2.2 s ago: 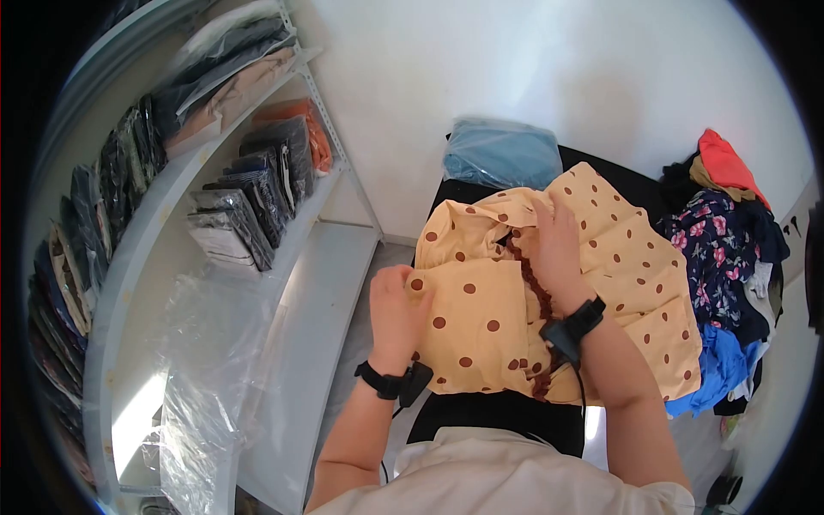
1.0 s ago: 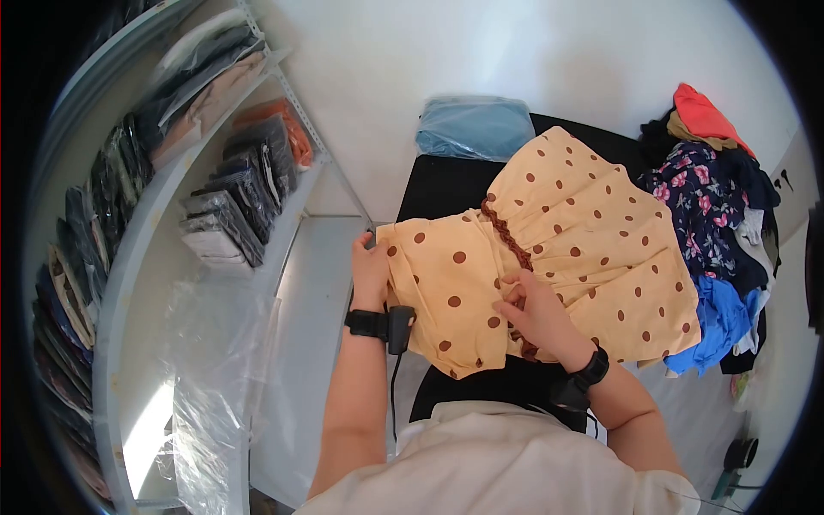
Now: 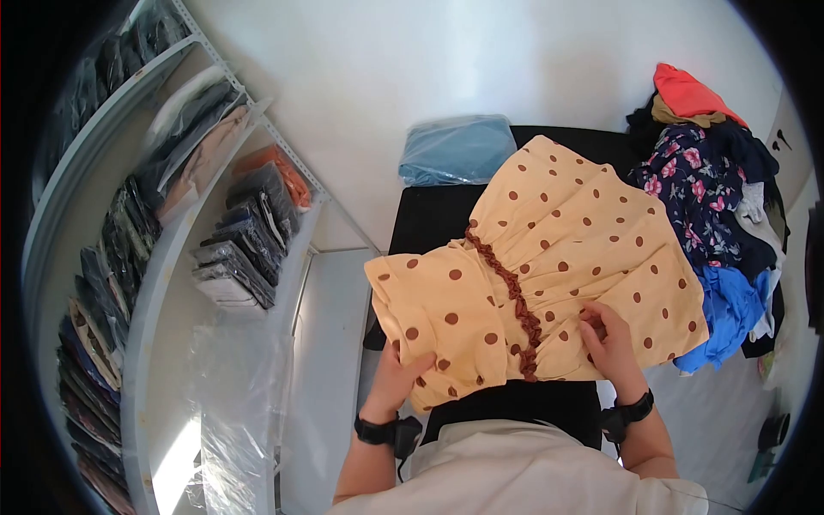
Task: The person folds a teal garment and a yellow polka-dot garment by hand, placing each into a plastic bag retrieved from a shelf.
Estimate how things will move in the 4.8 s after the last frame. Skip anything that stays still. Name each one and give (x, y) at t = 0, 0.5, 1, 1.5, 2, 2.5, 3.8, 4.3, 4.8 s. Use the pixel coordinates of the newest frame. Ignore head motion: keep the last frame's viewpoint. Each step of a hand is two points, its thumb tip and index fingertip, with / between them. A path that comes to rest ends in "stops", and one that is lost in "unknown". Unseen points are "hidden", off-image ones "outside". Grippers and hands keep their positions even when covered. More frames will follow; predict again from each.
yellow polka-dot dress: (534, 277) (516, 261) (516, 263) (523, 265) (526, 269) (511, 265) (513, 288) (526, 296) (534, 296)
left hand: (433, 355)/(422, 325) (375, 303)/(358, 275) (450, 327)/(444, 295) (476, 355)/(483, 312) (482, 370)/(486, 332) (490, 339)/(484, 303) (491, 337)/(484, 306) (491, 338)/(482, 303) (491, 339)/(484, 297)
right hand: (580, 327)/(584, 306) (564, 349)/(569, 317) (650, 326)/(658, 304) (657, 341)/(672, 319) (667, 354)/(668, 341) (598, 208)/(598, 194) (604, 328)/(594, 316) (583, 377)/(580, 370) (614, 321)/(624, 287)

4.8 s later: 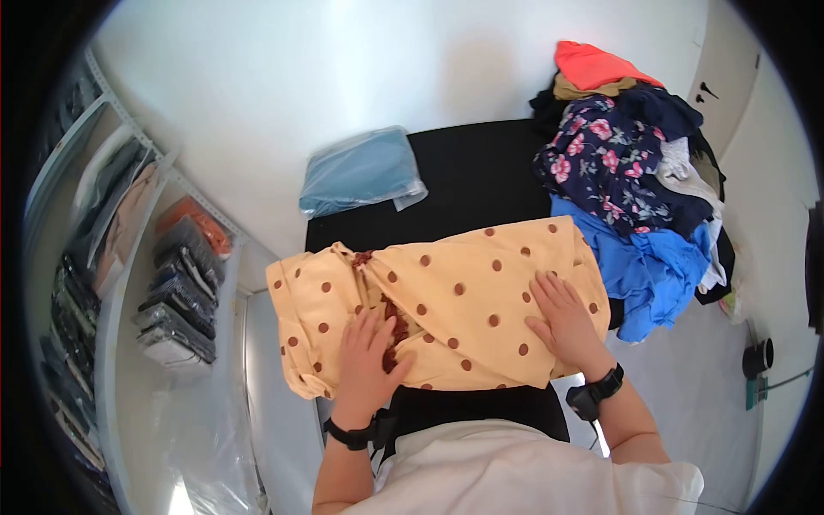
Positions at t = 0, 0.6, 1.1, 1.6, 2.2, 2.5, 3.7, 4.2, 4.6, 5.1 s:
yellow polka-dot dress: (442, 309) (430, 316) (445, 308) (457, 305) (411, 291) (413, 292) (441, 283) (456, 287) (449, 283) (452, 281)
left hand: (409, 359)/(391, 320) (369, 341)/(346, 314) (305, 342)/(301, 340) (302, 337)/(307, 323) (280, 352)/(279, 328) (282, 354)/(280, 330) (402, 324)/(378, 260) (448, 340)/(436, 304) (424, 349)/(408, 316) (384, 339)/(354, 317)
right hand: (535, 315)/(538, 279) (603, 320)/(613, 305) (598, 326)/(606, 320) (587, 303)/(579, 266) (544, 290)/(542, 261) (524, 336)/(514, 314) (496, 339)/(489, 307) (464, 280)/(466, 249) (457, 251)/(454, 210) (419, 273)/(426, 232)

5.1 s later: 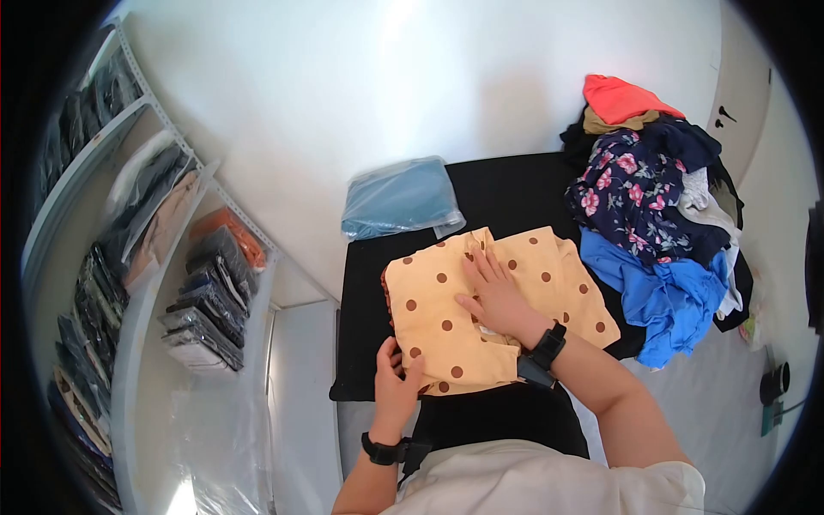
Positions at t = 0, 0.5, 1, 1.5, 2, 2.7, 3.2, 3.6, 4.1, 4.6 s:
yellow polka-dot dress: (489, 306) (492, 307) (554, 285) (563, 292) (556, 295) (576, 295) (568, 288) stops
left hand: (422, 358)/(393, 336) (417, 346)/(407, 323) (559, 307)/(549, 262) (571, 336)/(569, 306) (512, 245)/(500, 243) (550, 306)/(544, 271) (512, 348)/(510, 318) (323, 418)/(313, 409) outside (255, 510)/(261, 505)
right hand: (458, 298)/(465, 260) (455, 306)/(460, 267) (604, 265)/(571, 267) (608, 295)/(604, 274) (612, 318)/(609, 292) (587, 269)/(595, 235) (549, 280)/(554, 239) (533, 297)/(530, 269) (526, 298)/(529, 270) (534, 293)/(532, 271)

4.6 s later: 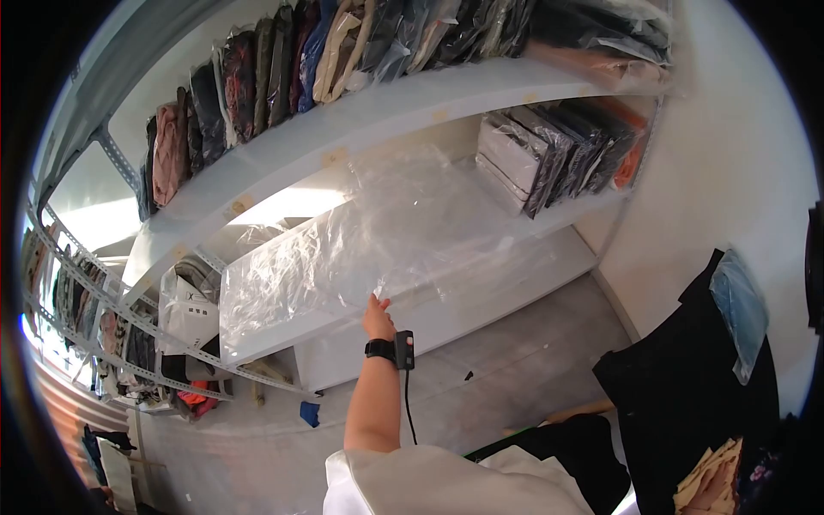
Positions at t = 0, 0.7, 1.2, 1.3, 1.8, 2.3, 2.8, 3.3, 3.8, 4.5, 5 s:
yellow polka-dot dress: (711, 482) (711, 482) (711, 482) (711, 482) (711, 482) (696, 500) (710, 480) (711, 477) (701, 485) (706, 495) (647, 479)
clear plastic bag: (406, 225) (404, 213) (692, 319) (718, 355) (690, 418) (692, 382) (695, 393) (703, 398) (693, 386) (691, 385) (710, 373)
left hand: (372, 295)/(380, 297) (427, 224)/(427, 218) (686, 431)/(698, 421) (690, 461)/(706, 449) (682, 443)/(699, 420) (680, 423)/(688, 398) (676, 441)/(688, 422) (659, 477)/(680, 463) (646, 449)/(651, 451) (648, 436)/(668, 428) (666, 435)/(703, 411)
right hand: (711, 473)/(723, 462) (711, 472)/(724, 464) (653, 449)/(688, 417) (661, 442)/(696, 418) (707, 471)/(719, 446) outside/(713, 511) (724, 503)/(749, 476) (715, 514)/(729, 498) outside/(715, 514) outside/(725, 491) outside/(703, 486)

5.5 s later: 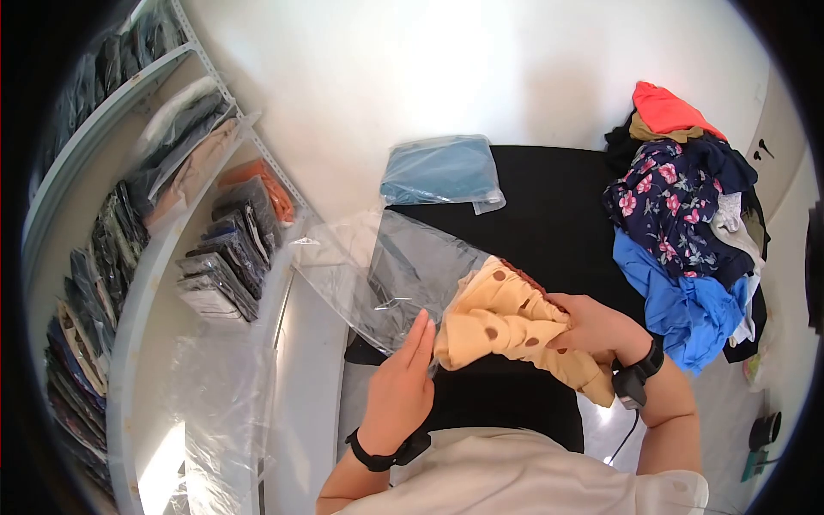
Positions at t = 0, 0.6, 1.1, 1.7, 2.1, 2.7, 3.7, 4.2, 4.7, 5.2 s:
yellow polka-dot dress: (512, 324) (510, 328) (509, 345) (521, 320) (500, 295) (502, 263) (448, 278) (427, 274) (448, 277) (452, 279)
clear plastic bag: (393, 277) (402, 285) (403, 283) (430, 269) (455, 245) (514, 258) (463, 291) (447, 303) (462, 302) (466, 297)
left hand: (418, 379)/(426, 326) (435, 367)/(423, 308) (425, 348)/(401, 283) (440, 367)/(459, 297) (507, 394)/(555, 336) (507, 405)/(552, 362) (463, 412)/(492, 377) (427, 367)/(426, 331) (483, 390)/(487, 341) (501, 369)/(518, 348)
right hand: (551, 344)/(536, 310) (545, 356)/(541, 309) (553, 361)/(540, 325) (546, 342)/(538, 308) (523, 309)/(505, 286) (512, 302)/(521, 257) (480, 360)/(465, 318) (506, 329)/(481, 314) (550, 302)/(552, 262) (584, 284)/(578, 276)

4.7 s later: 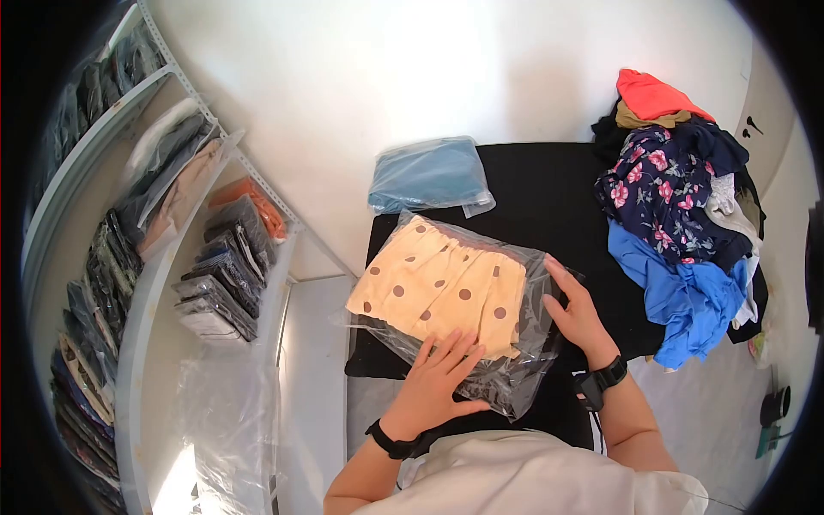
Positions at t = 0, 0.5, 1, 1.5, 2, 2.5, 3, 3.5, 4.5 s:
yellow polka-dot dress: (440, 286) (444, 287) (441, 309) (450, 312) (484, 327) (483, 334) (483, 331) (484, 326) (493, 314)
clear plastic bag: (457, 309) (461, 304) (461, 325) (455, 323) (478, 339) (475, 344) (475, 334) (476, 328) (488, 316)
left hand: (485, 397)/(485, 347) (502, 374)/(518, 351) (441, 381)/(437, 381) (380, 368)/(369, 365) (431, 431)/(440, 418) (423, 433)/(434, 422) (402, 408)/(415, 405) (417, 396)/(406, 378) (458, 375)/(469, 361)
right hand: (547, 302)/(546, 262) (580, 281)/(573, 273) (549, 322)/(554, 269) (531, 329)/(541, 323) (546, 410)/(550, 402) (551, 396)/(554, 399) (559, 361)/(553, 365) (554, 361)/(562, 327) (557, 371)/(559, 342)

